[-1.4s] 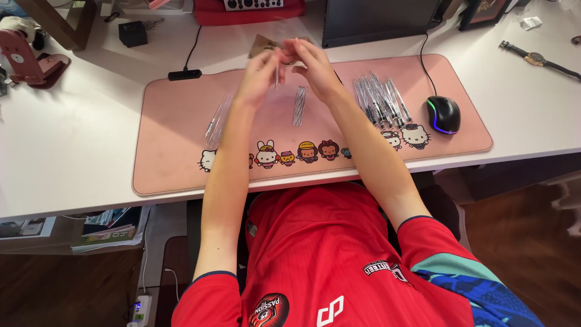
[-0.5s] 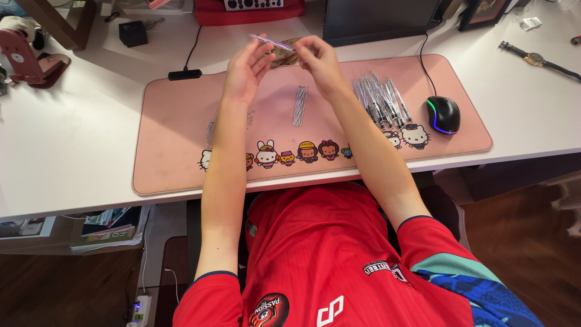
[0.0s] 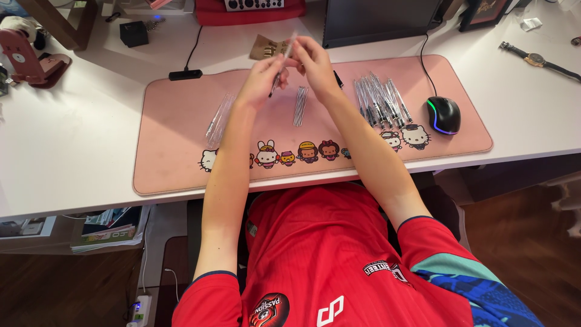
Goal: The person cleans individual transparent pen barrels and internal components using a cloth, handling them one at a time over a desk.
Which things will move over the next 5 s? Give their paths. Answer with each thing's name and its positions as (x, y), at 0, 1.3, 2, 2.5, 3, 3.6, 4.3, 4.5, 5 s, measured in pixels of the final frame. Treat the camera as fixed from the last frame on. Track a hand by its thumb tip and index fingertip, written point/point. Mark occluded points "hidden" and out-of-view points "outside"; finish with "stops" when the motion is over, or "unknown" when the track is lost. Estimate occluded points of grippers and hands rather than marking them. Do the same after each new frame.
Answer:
clear pen with black clicker: (282, 65) (286, 40) (279, 40) (274, 43) (282, 40) (283, 41) (281, 41) (315, 36) hidden
left hand: (283, 56)/(298, 64) (249, 34)/(274, 34) (264, 44)/(267, 30) (260, 41)/(265, 36) (242, 32)/(276, 30) (243, 35)/(275, 37) (250, 34)/(275, 38) (258, 38)/(298, 40) (277, 47)/(298, 49)
right hand: (295, 42)/(287, 43) (308, 36)/(308, 46) (302, 37)/(301, 47) (302, 39)/(299, 50) (309, 33)/(310, 48) (307, 37)/(308, 51) (308, 32)/(309, 48) (340, 12)/(330, 17) (370, 67)/(378, 73)

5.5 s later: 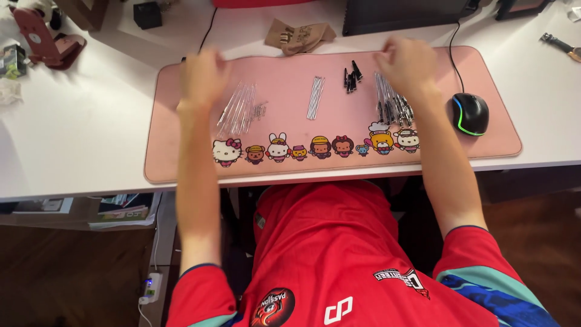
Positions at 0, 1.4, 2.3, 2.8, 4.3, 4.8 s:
brown cloth: (300, 36) (308, 27) (297, 26) (297, 28) (304, 33) (307, 41)
clear empty pen barrel: hidden (289, 16) (310, 19) (307, 17) (306, 19) (295, 23)
left hand: (228, 63)/(221, 66) (278, 26)/(281, 31) (298, 38)/(290, 39) (297, 41)/(292, 47) (299, 35)/(292, 44) (284, 23)/(285, 22)
right hand: (377, 54)/(385, 55) (325, 15)/(319, 11) (311, 16)/(306, 18) (305, 20)/(302, 31) (306, 17)/(301, 21) (316, 15)/(314, 17)

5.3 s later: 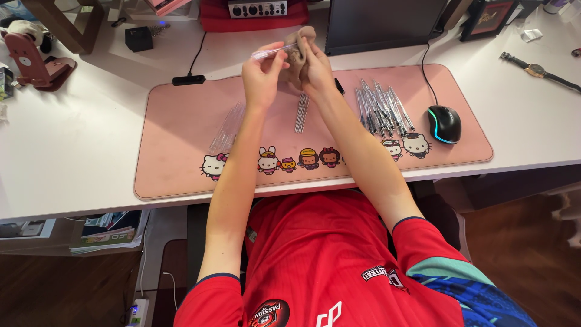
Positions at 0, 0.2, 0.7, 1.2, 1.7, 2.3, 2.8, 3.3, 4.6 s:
clear empty pen barrel: (274, 52) (264, 47) (266, 47) (256, 44) (278, 43) (285, 49) (287, 46) (290, 55) (289, 53)
left hand: (284, 50)/(284, 45) (274, 47)/(280, 45) (276, 47)/(280, 44) (260, 42)/(267, 44) (281, 52)/(271, 54) (282, 61)/(276, 58) (280, 58)/(276, 61) (285, 61)/(285, 67) (282, 61)/(282, 64)
right hand: (303, 39)/(297, 37) (297, 41)/(293, 44) (297, 42)/(294, 47) (296, 42)/(293, 45) (288, 43)/(285, 48) (288, 45)/(288, 56) (290, 44)/(286, 50) (302, 34)/(294, 40) (305, 33)/(301, 42)

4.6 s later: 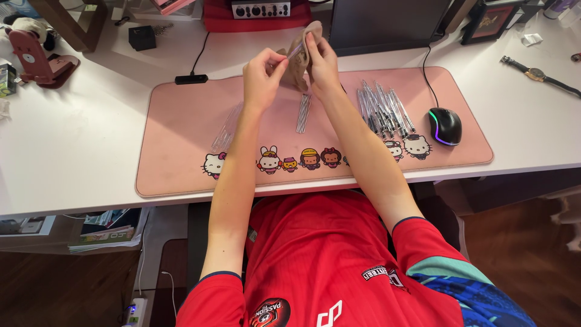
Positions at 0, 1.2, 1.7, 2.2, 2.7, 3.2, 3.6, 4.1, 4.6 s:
clear empty pen barrel: (292, 54) (293, 54) (293, 54) (293, 54) (293, 53) (293, 51) (293, 53) (288, 54) (268, 43)
left hand: (285, 62)/(285, 64) (284, 63)/(285, 68) (283, 61)/(283, 67) (284, 62)/(285, 66) (282, 60)/(283, 68) (283, 61)/(283, 66) (283, 60)/(283, 70) (284, 61)/(284, 58) (264, 42)/(265, 39)
right hand: (309, 35)/(304, 43) (310, 37)/(313, 46) (311, 37)/(314, 46) (314, 35)/(315, 47) (308, 37)/(312, 44) (311, 37)/(309, 43) (313, 37)/(317, 48) (310, 39)/(310, 42) (302, 41)/(302, 42)

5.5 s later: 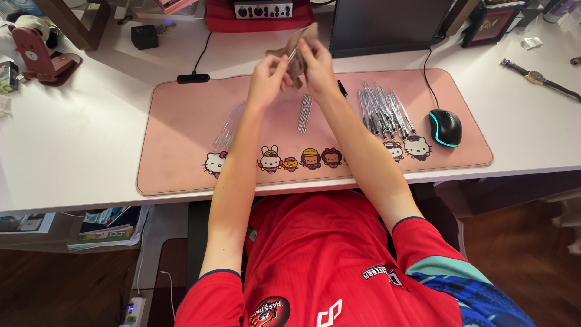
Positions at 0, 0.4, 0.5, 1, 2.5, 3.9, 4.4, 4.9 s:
clear empty pen barrel: (293, 53) (290, 50) (291, 50) (296, 48) (257, 25) (259, 45) (265, 57) (288, 83)
left hand: (288, 58)/(287, 69) (287, 59)/(280, 70) (287, 58)/(281, 69) (287, 61)/(281, 64) (241, 39)/(245, 42) (232, 30)/(237, 45) (262, 40)/(271, 46) (300, 67)/(307, 64)
right hand: (299, 41)/(295, 40) (290, 47)/(290, 52) (290, 47)/(290, 56) (298, 41)/(295, 49) (302, 37)/(299, 27) (264, 106)/(262, 105) (309, 65)/(301, 52) (318, 59)/(313, 50)

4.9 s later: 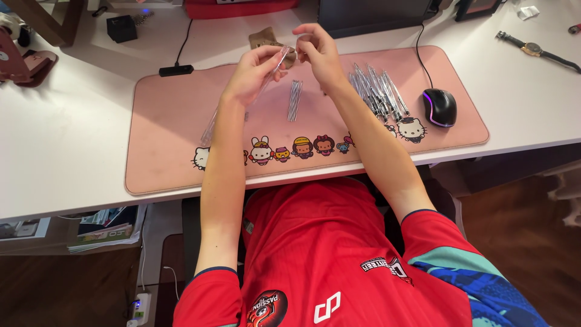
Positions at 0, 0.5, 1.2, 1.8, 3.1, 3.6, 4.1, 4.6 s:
clear empty pen barrel: (271, 72) (271, 72) (273, 71) (270, 71) (268, 71) (268, 71) (273, 83) (269, 104)
small metal spring: (299, 37) (293, 45) (290, 42) (287, 45) (282, 47) (281, 45) hidden hidden
left hand: (283, 54)/(290, 50) (282, 56)/(287, 56) (282, 55)/(287, 56) (280, 55)/(285, 55) (277, 54)/(284, 54) (275, 52)/(283, 49) (278, 64)/(276, 57) (274, 86)/(272, 81)
right hand: (301, 44)/(295, 35) (297, 37)/(298, 34) (294, 39)/(295, 39) (291, 43)/(290, 43) (285, 48)/(282, 48) (287, 48)/(280, 43) (297, 43)/(291, 39) (305, 37)/(300, 37)

